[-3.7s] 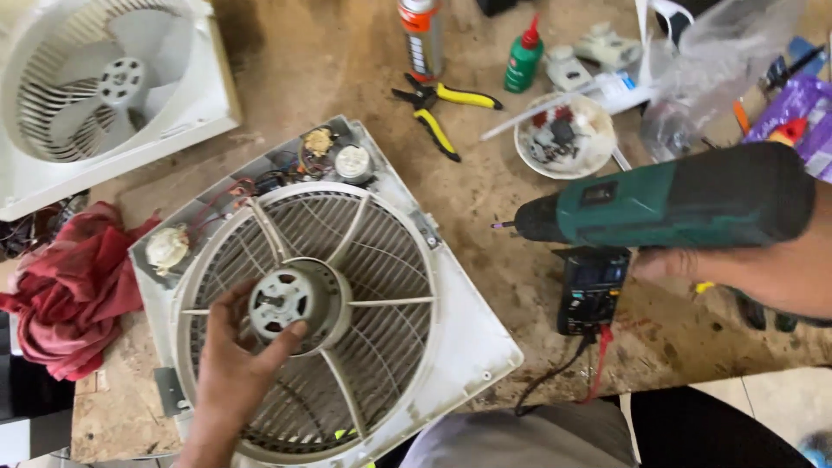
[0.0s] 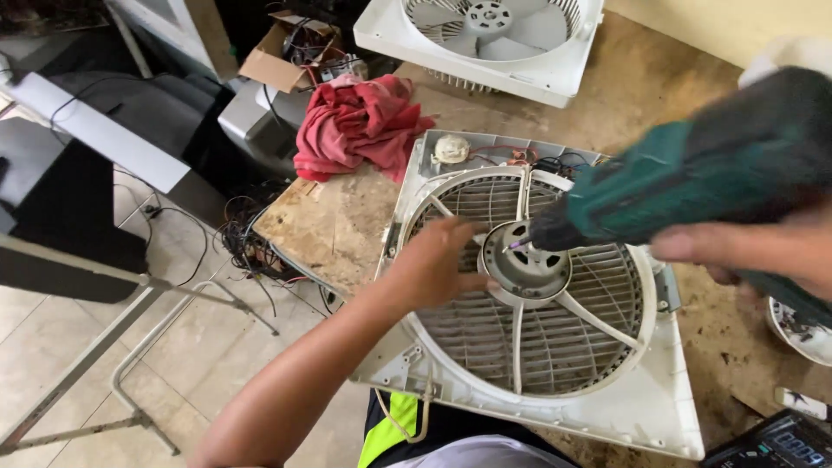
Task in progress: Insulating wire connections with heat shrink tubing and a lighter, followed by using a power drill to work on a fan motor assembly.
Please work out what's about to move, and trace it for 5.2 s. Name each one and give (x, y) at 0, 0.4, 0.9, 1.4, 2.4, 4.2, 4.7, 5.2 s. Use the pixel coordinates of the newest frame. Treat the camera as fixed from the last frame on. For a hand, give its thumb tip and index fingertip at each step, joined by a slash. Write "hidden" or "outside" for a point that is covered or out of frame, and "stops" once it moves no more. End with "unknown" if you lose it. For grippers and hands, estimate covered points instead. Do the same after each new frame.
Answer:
green and black cordless drill: (702, 169) (602, 157) (590, 149) (571, 135) (549, 145) hidden hidden hidden
left hand: (497, 288)/(484, 225) (505, 290)/(485, 232) (504, 292)/(499, 225) (502, 295)/(478, 196) (499, 293)/(474, 187) (751, 326)/(766, 316) (715, 358)/(720, 352) (811, 328)/(818, 330)
right hand: (645, 238)/(649, 219) (563, 215)/(576, 217) (558, 202)/(567, 194) (540, 191)/(564, 201) (528, 205)/(561, 213) unknown

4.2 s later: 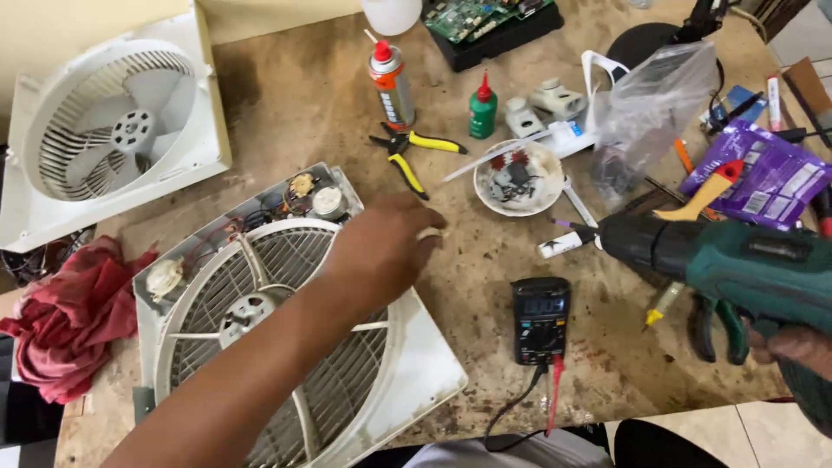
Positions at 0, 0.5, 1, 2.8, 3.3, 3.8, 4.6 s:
green and black cordless drill: hidden hidden hidden hidden hidden (278, 232) (232, 288)
small metal screw: hidden hidden hidden (291, 337) (166, 449) (255, 365) hidden
left hand: (434, 243)/(439, 227) (483, 256)/(484, 248) (519, 183)/(524, 180) (304, 347)/(296, 322) (174, 446)/(158, 445) (246, 355)/(213, 300) (266, 369)/(230, 311)

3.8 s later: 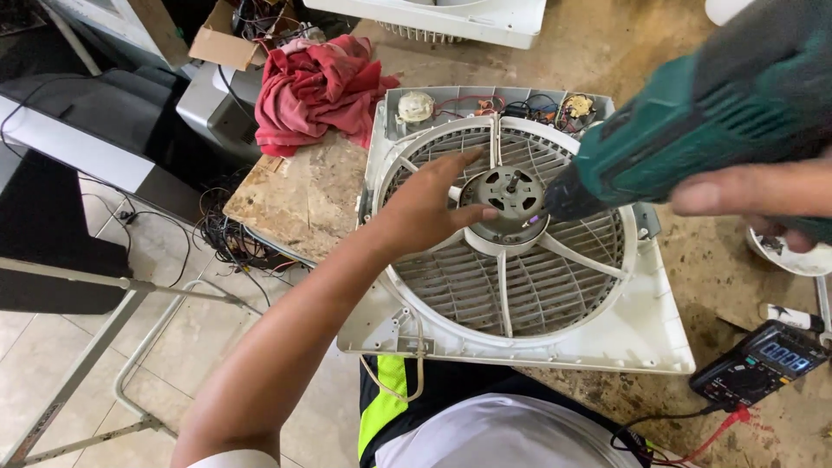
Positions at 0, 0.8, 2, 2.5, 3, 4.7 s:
green and black cordless drill: (695, 124) (626, 145) (648, 178) (652, 181) (644, 187) (815, 408)
left hand: (493, 214)/(481, 150) (505, 236)/(493, 169) (506, 243)/(495, 174) (505, 242)/(495, 173) (505, 245)/(495, 173) (500, 251)/(459, 167)
right hand: (663, 194)/(677, 189) (586, 214)/(573, 193) (603, 254)/(591, 224) (604, 254)/(587, 218) (600, 258)/(585, 224) outside

